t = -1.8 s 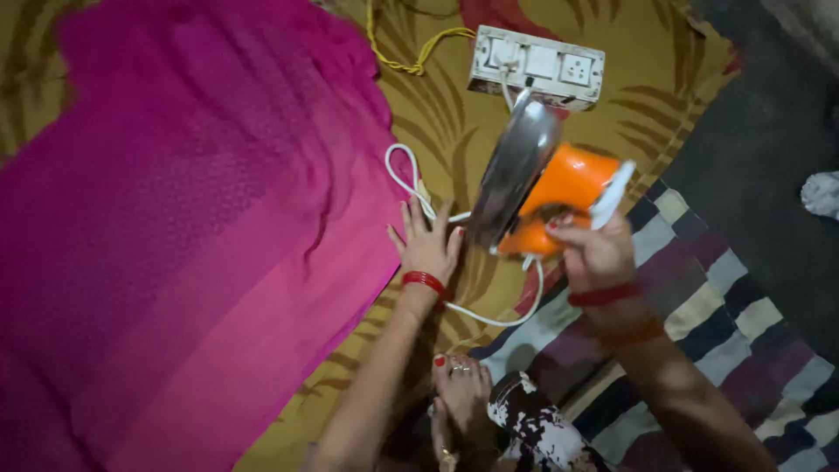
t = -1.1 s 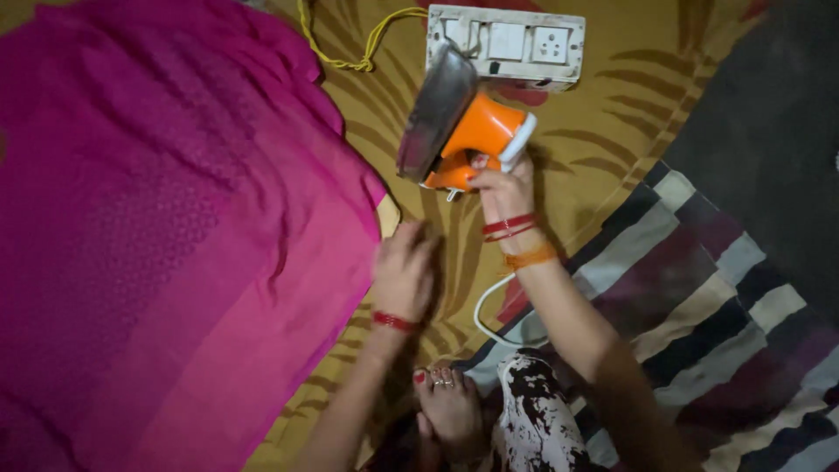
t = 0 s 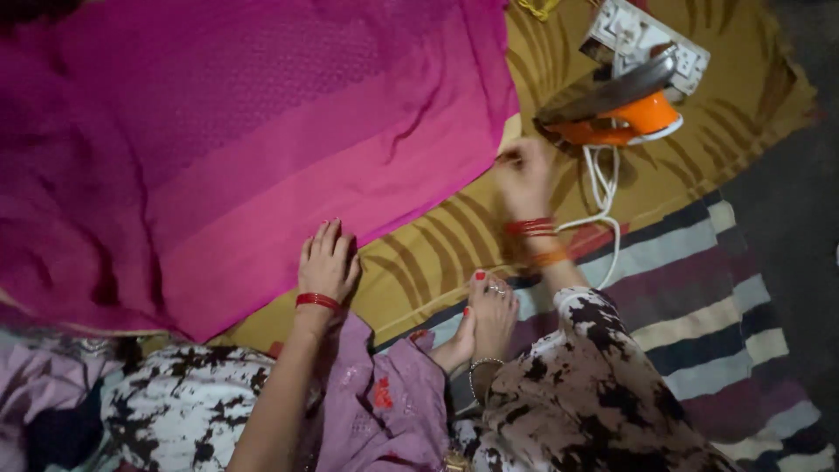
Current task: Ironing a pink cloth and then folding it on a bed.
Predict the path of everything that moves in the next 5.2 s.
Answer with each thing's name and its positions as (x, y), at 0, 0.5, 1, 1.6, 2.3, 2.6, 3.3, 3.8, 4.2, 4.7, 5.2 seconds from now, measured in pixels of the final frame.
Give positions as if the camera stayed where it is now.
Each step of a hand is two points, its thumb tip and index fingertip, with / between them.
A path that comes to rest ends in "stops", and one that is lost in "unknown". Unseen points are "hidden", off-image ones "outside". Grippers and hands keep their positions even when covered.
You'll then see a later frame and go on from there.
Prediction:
pink patterned cloth: (249, 138) (249, 138) (253, 138) (251, 141) (243, 136) (245, 132) (238, 131) (240, 122) (237, 128) stops
left hand: (356, 256)/(348, 234) (351, 261)/(337, 248) (338, 256)/(328, 243) (314, 257)/(308, 245) (379, 262)/(384, 246) (389, 232)/(395, 215) (294, 268)/(293, 276) (248, 305)/(249, 296) (249, 303)/(255, 288) (247, 308)/(241, 285) (212, 328)/(212, 317)
right hand: (503, 165)/(504, 155) (411, 221)/(410, 215) (409, 212)/(406, 202) (428, 172)/(425, 163) (430, 195)/(428, 182) (417, 197)/(413, 183) (409, 194)/(396, 181) (387, 205)/(390, 196) (389, 195)/(391, 189) (405, 202)/(395, 195) (391, 186)/(390, 173)

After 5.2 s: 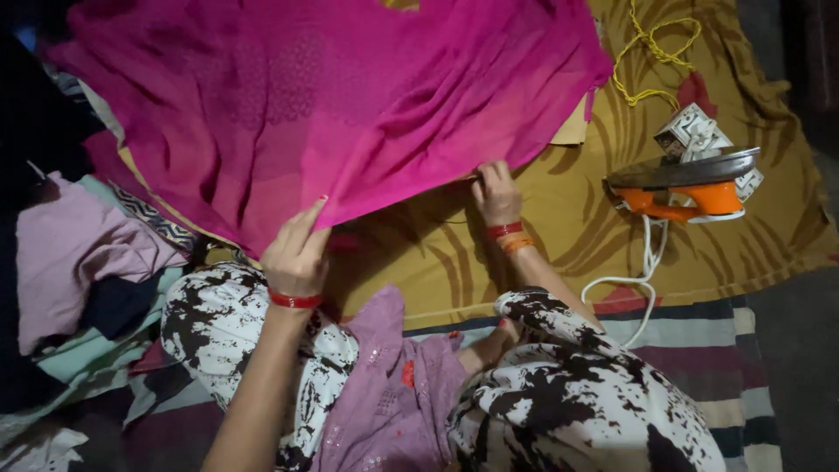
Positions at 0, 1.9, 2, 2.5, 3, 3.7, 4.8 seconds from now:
pink patterned cloth: (334, 98) outside outside (364, 34) (375, 55) (358, 64) (352, 65)
left hand: (318, 228)/(324, 217) outside (48, 17)/(50, 20) (174, 155)/(182, 147) (219, 190)/(225, 179) (295, 196)/(297, 191) (294, 203)/(300, 196)
right hand: (476, 181)/(480, 169) outside outside (615, 106)/(614, 100) (580, 160)/(584, 155) (544, 159)/(547, 153) (557, 174)/(556, 172)

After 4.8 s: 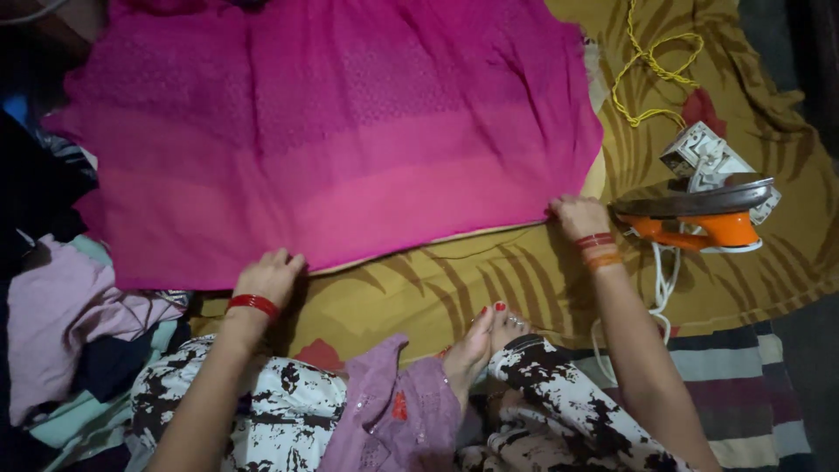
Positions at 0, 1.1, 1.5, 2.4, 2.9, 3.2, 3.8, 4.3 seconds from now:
pink patterned cloth: (334, 131) (351, 148) (349, 141) (357, 116) (360, 123) (355, 120) (362, 137) (362, 137)
left hand: (288, 270)/(294, 262) (273, 152)/(260, 147) (296, 78)/(258, 48) (346, 109)/(331, 76) (305, 103)/(288, 79) (304, 101)/(286, 78) (342, 146)/(320, 118) (380, 219)/(356, 191)
right hand: (554, 213)/(554, 210) (524, 145)/(537, 140) (466, 28)/(453, 19) (360, 117)/(352, 88) (441, 61)/(456, 30) (428, 65)/(442, 32) (443, 124)/(451, 86) (414, 221)/(415, 180)

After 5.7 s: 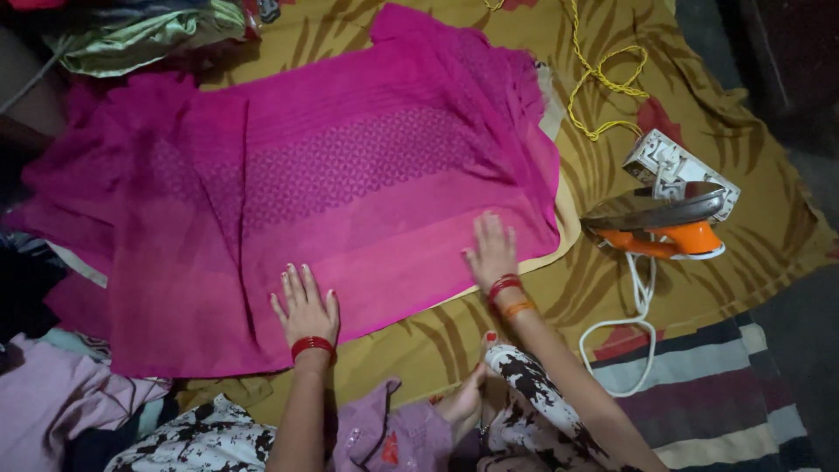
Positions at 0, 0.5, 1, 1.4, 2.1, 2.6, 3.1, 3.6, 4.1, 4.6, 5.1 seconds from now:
orange and white electric iron: (659, 224) (659, 224) (659, 224) (659, 224) (588, 209) (531, 216) (439, 242) (424, 251) (426, 249) (423, 247) (448, 230)
left hand: (331, 291)/(301, 265) (330, 290)/(301, 265) (330, 288)/(300, 264) (331, 287)/(301, 262) (331, 286)/(305, 260) (332, 286)/(305, 260) (332, 285)/(305, 259) (336, 289)/(309, 261) (355, 302)/(320, 258) (348, 321)/(323, 257) (345, 312)/(328, 257)
right hand: (461, 251)/(476, 218) (459, 258)/(468, 224) (570, 245)/(578, 235) (654, 236)/(678, 247) (605, 200)/(615, 197) (539, 210)/(544, 202) (443, 233)/(442, 223) (539, 255)/(547, 242) (438, 262)/(447, 237) (414, 232)/(430, 230) (436, 214)/(453, 209)

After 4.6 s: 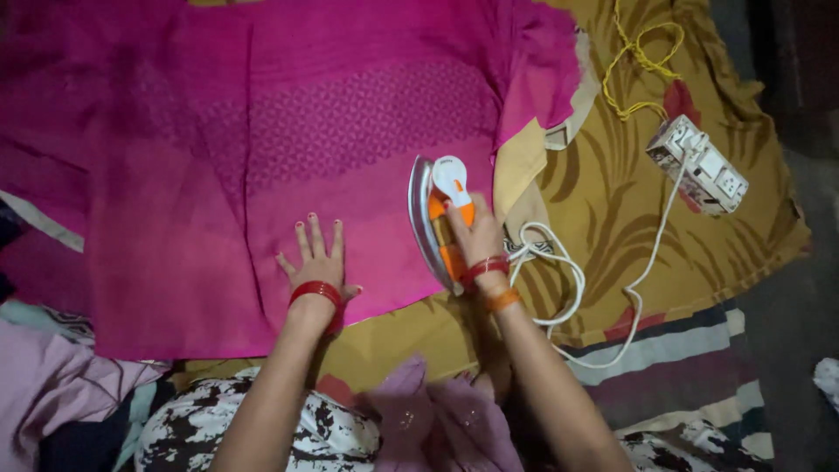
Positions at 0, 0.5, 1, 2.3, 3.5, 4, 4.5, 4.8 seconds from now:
orange and white electric iron: (443, 220) (468, 204) (437, 194) (382, 257) (352, 271) (383, 277) (362, 178) (368, 219)
left hand: (360, 294)/(336, 221) (357, 285)/(344, 221) (353, 290)/(346, 221) (298, 267)/(305, 213) (280, 230)/(266, 183) (304, 238)/(298, 199) (318, 249)/(297, 200) (324, 243)/(302, 195)
right hand: (449, 205)/(461, 204) (470, 188)/(485, 184) (443, 183)/(464, 173) (390, 266)/(392, 237) (352, 283)/(352, 261) (387, 294)/(391, 267) (354, 172)/(370, 160) (356, 202)/(371, 195)

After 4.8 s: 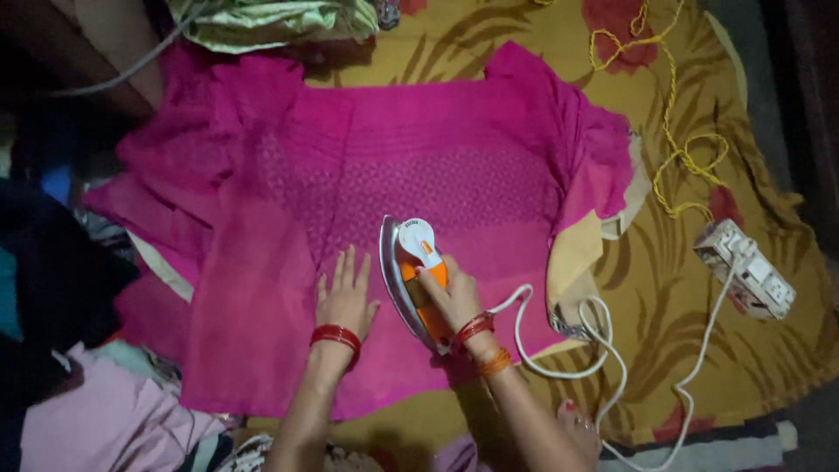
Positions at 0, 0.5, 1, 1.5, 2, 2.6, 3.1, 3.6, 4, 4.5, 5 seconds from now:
orange and white electric iron: (419, 282) (403, 201) (402, 195) (423, 202) (440, 172) (481, 236) (507, 143) (512, 241) (534, 197) (482, 246) (449, 162)
left hand: (378, 303)/(363, 255) (382, 307)/(371, 258) (390, 290)/(380, 254) (381, 283)/(372, 256) (384, 279)/(377, 252) (377, 294)/(372, 254) (382, 288)/(374, 247) (376, 287)/(362, 246) (383, 284)/(367, 238) (383, 286)/(369, 241) (389, 284)/(376, 239)
right hand: (420, 268)/(430, 262) (401, 185)/(418, 186) (400, 179)/(416, 175) (422, 184)/(436, 183) (441, 154)/(463, 144) (487, 222)/(506, 215) (512, 122)/(536, 124) (521, 222)/(540, 218) (542, 174)/(563, 181) (490, 241)/(512, 235) (454, 150)/(476, 148)

